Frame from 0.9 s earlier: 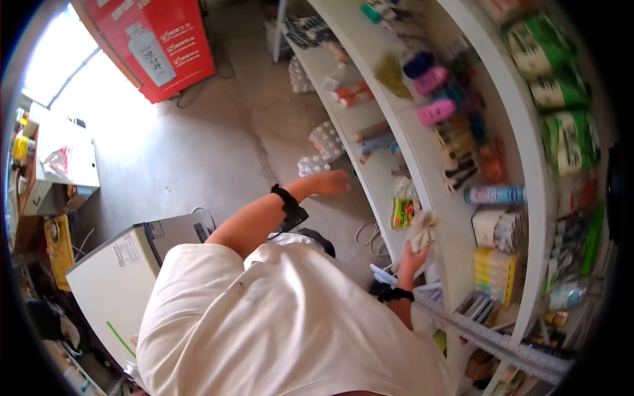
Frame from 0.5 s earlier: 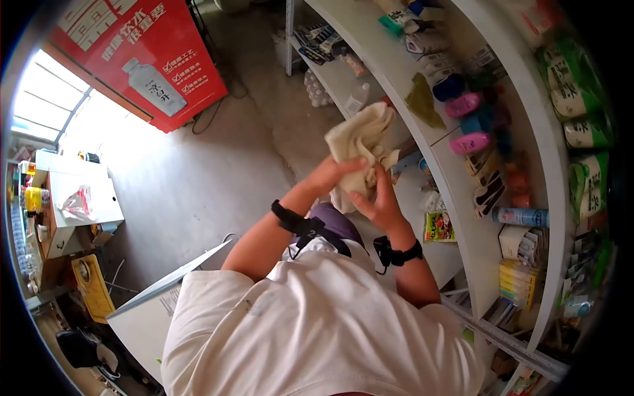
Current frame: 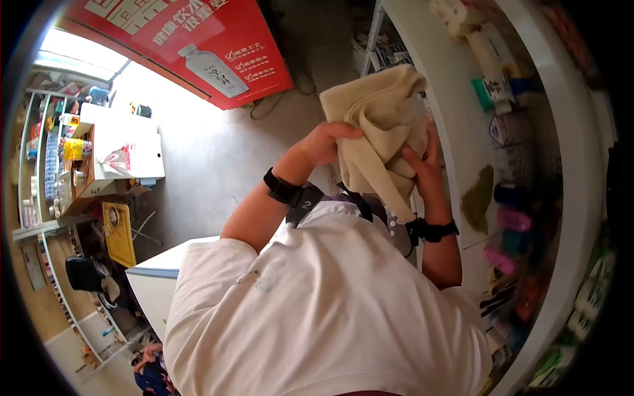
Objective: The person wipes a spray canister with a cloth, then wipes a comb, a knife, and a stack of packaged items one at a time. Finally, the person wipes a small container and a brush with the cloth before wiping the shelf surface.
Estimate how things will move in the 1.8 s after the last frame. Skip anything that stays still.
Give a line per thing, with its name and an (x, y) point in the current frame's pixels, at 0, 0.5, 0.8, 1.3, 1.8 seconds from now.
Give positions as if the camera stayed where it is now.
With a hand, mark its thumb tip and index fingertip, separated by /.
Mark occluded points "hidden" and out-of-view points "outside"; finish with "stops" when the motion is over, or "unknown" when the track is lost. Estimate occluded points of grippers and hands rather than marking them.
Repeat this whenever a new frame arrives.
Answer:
beige cloth: (377, 131) (405, 58) (414, 54) (405, 47) (426, 106)
left hand: (357, 128)/(376, 121) (364, 4)/(379, 3) (400, 14)/(410, 32) (419, 32)/(423, 50) (440, 75)/(443, 90)
right hand: (404, 147)/(412, 126) (446, 90)/(448, 93) (438, 65)/(447, 76) (373, 75)/(380, 60) (448, 120)/(464, 118)

